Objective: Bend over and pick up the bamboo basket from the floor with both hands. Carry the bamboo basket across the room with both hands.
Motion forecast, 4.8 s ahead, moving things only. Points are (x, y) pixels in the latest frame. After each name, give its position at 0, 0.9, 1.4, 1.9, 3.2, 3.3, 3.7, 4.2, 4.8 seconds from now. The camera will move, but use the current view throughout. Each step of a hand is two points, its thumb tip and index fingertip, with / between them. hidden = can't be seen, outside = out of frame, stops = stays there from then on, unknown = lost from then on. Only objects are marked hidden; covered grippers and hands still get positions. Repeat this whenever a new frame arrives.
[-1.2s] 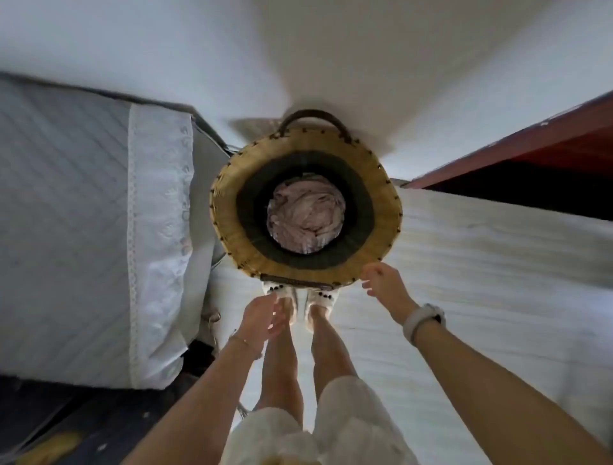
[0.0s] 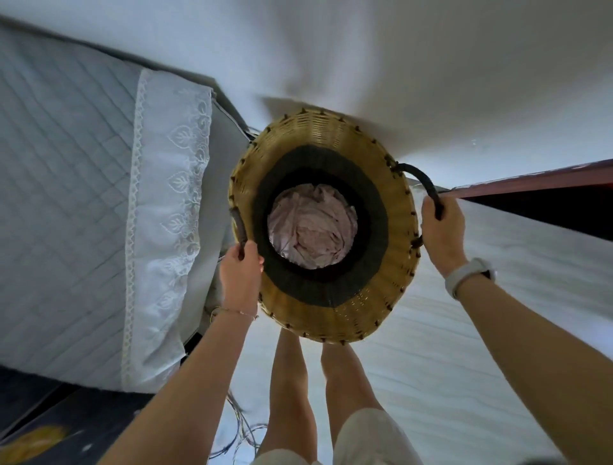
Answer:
woven bamboo basket with pink cloth: (324, 226) (394, 307) outside outside outside outside outside outside outside
left hand: (250, 241)/(262, 250) (286, 197)/(292, 211) outside/(490, 454) outside outside outside outside outside outside
right hand: (426, 194)/(424, 202) (537, 382)/(502, 375) outside outside outside outside outside outside outside

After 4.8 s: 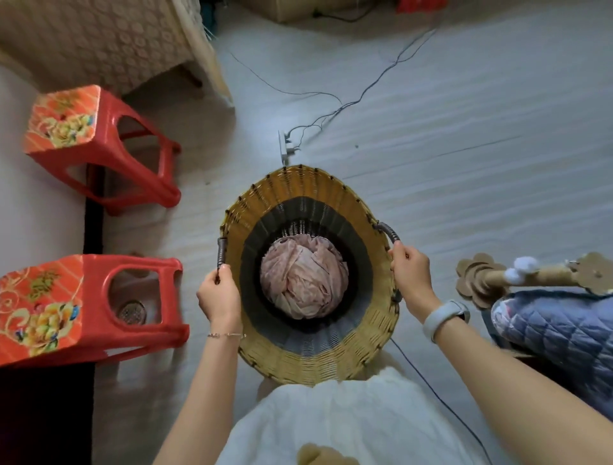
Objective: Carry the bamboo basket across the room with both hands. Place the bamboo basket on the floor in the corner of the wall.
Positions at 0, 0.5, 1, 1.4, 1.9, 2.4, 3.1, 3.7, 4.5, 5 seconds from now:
woven bamboo basket with pink cloth: (308, 274) (389, 110) (467, 25) outside outside outside outside outside outside outside
left hand: (221, 264)/(231, 273) (314, 96)/(324, 104) (408, 6)/(410, 11) outside outside outside outside outside outside outside
right hand: (397, 240)/(385, 252) (473, 85)/(456, 103) (546, 25)/(529, 43) outside outside outside outside outside outside outside

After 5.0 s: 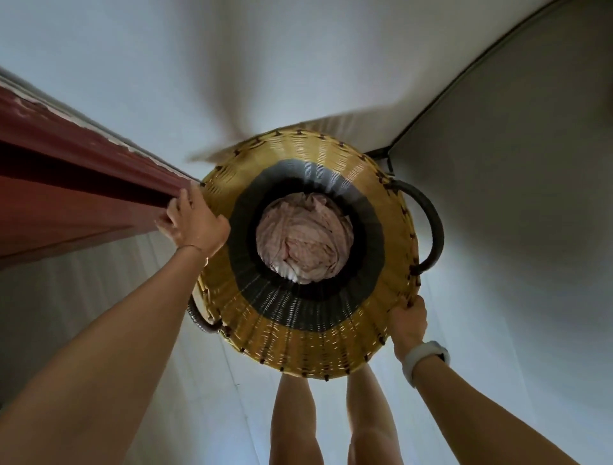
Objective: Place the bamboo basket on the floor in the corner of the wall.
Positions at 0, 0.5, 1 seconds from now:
woven bamboo basket with pink cloth: (308, 251) (318, 249) (322, 232)
left hand: (218, 217)/(193, 184) (229, 292)/(215, 293) (212, 264)/(208, 268)
right hand: (401, 296)/(401, 297) (420, 202)/(419, 190) (444, 220)/(439, 208)

